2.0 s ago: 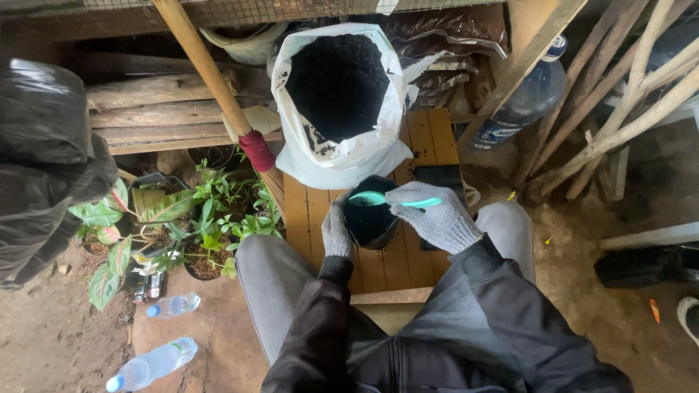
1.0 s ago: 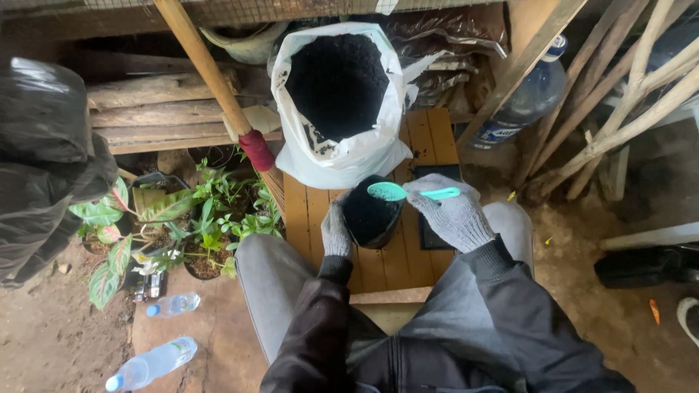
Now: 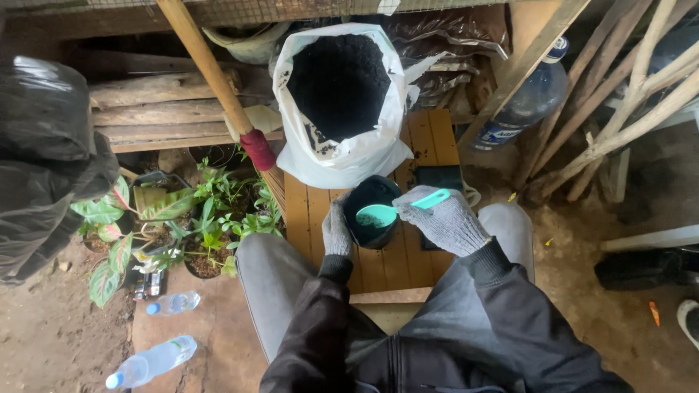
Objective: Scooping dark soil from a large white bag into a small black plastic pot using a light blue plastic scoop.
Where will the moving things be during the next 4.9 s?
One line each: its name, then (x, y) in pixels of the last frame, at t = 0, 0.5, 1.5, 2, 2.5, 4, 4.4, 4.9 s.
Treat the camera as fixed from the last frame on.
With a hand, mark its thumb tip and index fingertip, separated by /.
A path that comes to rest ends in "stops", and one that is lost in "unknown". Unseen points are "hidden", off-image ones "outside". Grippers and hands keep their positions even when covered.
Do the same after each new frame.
light blue plastic scoop: (400, 209) (401, 210) (398, 209) (402, 195) (400, 189) (403, 197) (407, 194) (403, 202)
right hand: (382, 206)/(394, 206) (382, 201)/(390, 206) (374, 199)/(388, 202) (393, 200)/(397, 190) (387, 204)/(390, 192) (390, 211)/(391, 193) (392, 205)/(398, 195) (388, 211)/(400, 205)

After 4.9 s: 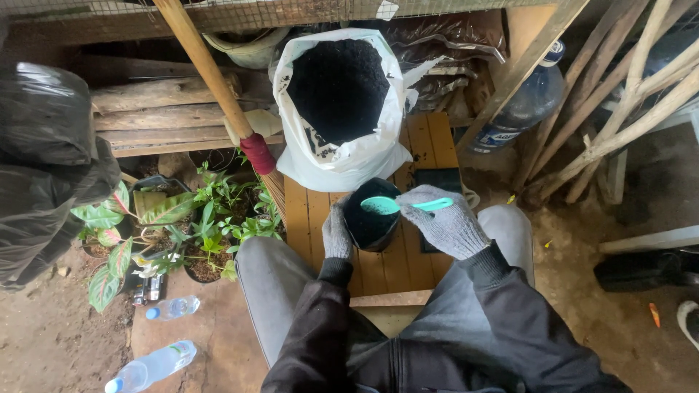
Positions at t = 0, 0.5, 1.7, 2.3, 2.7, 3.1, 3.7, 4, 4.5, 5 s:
light blue plastic scoop: (404, 205) (406, 207) (422, 195) (426, 150) (415, 124) (396, 116) (392, 111) (385, 110) (389, 84) (371, 97)
left hand: (342, 192)/(352, 192) (346, 195)/(352, 192) (318, 202)/(341, 187) (312, 164)/(325, 141) (310, 137)/(316, 117) (316, 130)/(272, 111) (320, 140)/(276, 111) (319, 139)/(279, 114) (318, 124)/(274, 105) (315, 129)/(279, 110)
right hand: (389, 214)/(401, 208) (387, 201)/(399, 191) (425, 205)/(433, 183) (422, 177)/(430, 151) (401, 151)/(410, 122) (377, 136)/(385, 105) (382, 123)/(384, 110) (379, 119)/(376, 110) (387, 101)/(383, 76) (360, 108)/(359, 98)

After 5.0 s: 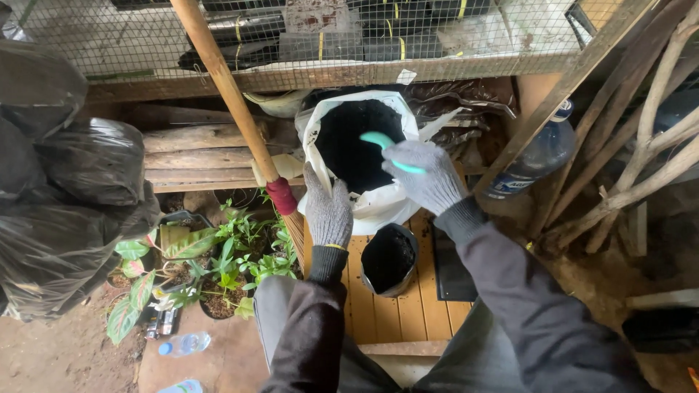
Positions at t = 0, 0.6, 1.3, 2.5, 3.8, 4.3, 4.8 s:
light blue plastic scoop: (392, 153) (381, 126) (368, 143) (375, 167) (386, 161) stops
left hand: (340, 180)/(308, 161) (329, 188)/(309, 163) (333, 187)/(307, 153) (312, 173)/(318, 175) (367, 221)/(373, 224) (323, 178)/(321, 178) (315, 137)/(304, 137)
right hand: (382, 162)/(382, 154) (369, 144)/(370, 133) (361, 168)/(357, 150) (370, 190)/(370, 166) (381, 185)/(379, 159) (379, 183)/(379, 160) (376, 178)/(377, 163)

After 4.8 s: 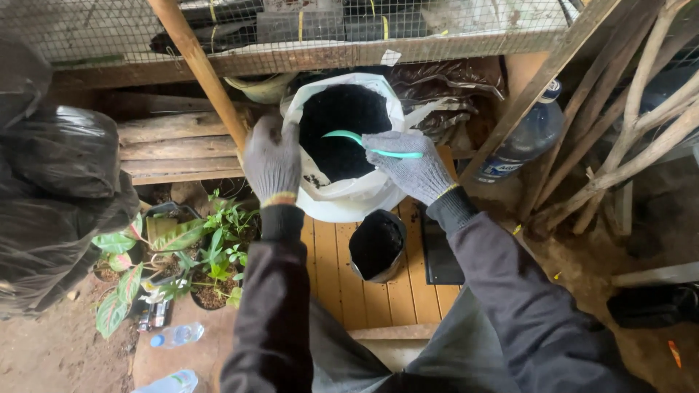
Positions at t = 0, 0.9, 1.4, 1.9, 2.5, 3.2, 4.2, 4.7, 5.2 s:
light blue plastic scoop: (368, 146) (368, 146) (366, 147) (368, 148) (370, 148) (379, 143) (387, 130) (393, 122) (381, 146)
left hand: (292, 122)/(281, 123) (298, 103)/(292, 111) (285, 131)/(290, 148) (283, 139)/(287, 154) (300, 159)/(307, 175) (309, 177)/(313, 182) (313, 176)/(312, 187) stops
right hand: (356, 164)/(357, 148) (360, 161)/(360, 149) (360, 164)/(360, 149) (356, 165)/(359, 149) (361, 161)/(362, 151) (363, 143)/(377, 140) (372, 137)/(377, 128) (384, 120)/(392, 118) (365, 153)/(370, 144)

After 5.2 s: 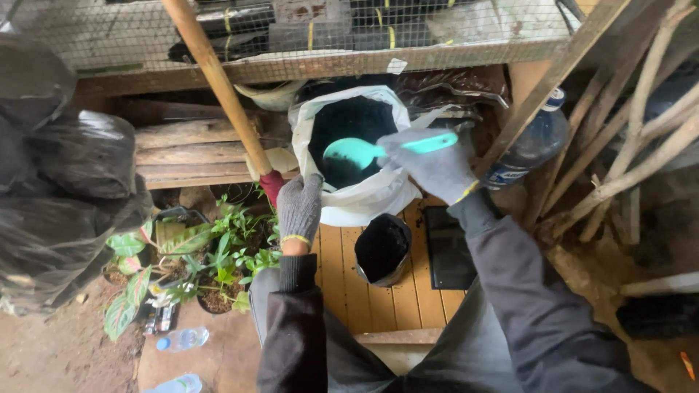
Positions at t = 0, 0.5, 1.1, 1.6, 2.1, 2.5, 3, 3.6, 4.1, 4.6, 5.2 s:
light blue plastic scoop: (387, 150) (395, 140) (391, 153) (391, 155) (393, 155) (394, 153) (399, 155) (407, 167) (423, 200) (425, 232) (424, 242)
left hand: (323, 180)/(321, 191) (318, 181)/(316, 191) (321, 180)/(319, 191) (319, 183)/(317, 193) (319, 182)/(318, 193) (321, 182)/(320, 191) (319, 173)/(309, 173) (306, 204)/(319, 203) (331, 214)/(352, 213) (347, 229)/(363, 223) (356, 234)/(371, 232)
right hand: (371, 156)/(376, 148) (380, 134)/(392, 133) (372, 151)/(382, 158) (388, 141)/(394, 148) (400, 142)/(406, 147) (404, 140)/(407, 145) (413, 142)/(410, 144) (435, 161)/(424, 154) (445, 193)/(436, 188) (445, 225)/(438, 222) (440, 225)/(433, 231)

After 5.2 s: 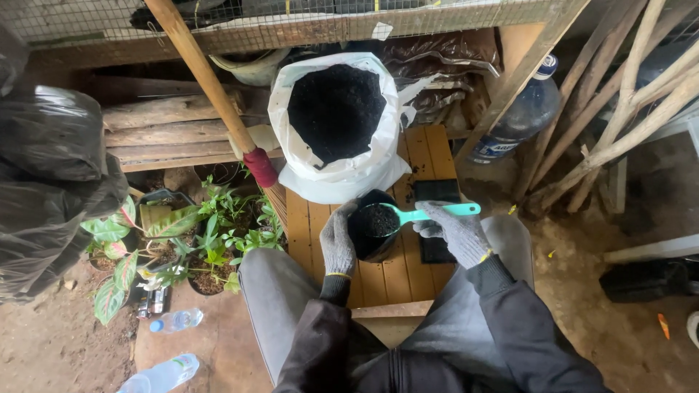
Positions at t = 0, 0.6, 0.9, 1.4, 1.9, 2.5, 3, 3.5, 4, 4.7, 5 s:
light blue plastic scoop: (414, 215) (409, 210) (408, 207) (407, 206) (409, 208) (403, 220) (396, 227) (407, 205) stops
right hand: (430, 197)/(423, 204) (410, 198)/(412, 193) (412, 194)/(411, 191) (408, 201)/(402, 200) (412, 204)/(405, 199) (403, 221)/(395, 220) (395, 229)/(389, 227) (406, 206)/(403, 202) (391, 199)/(398, 205) (399, 200)/(399, 200) (402, 198)/(392, 193)

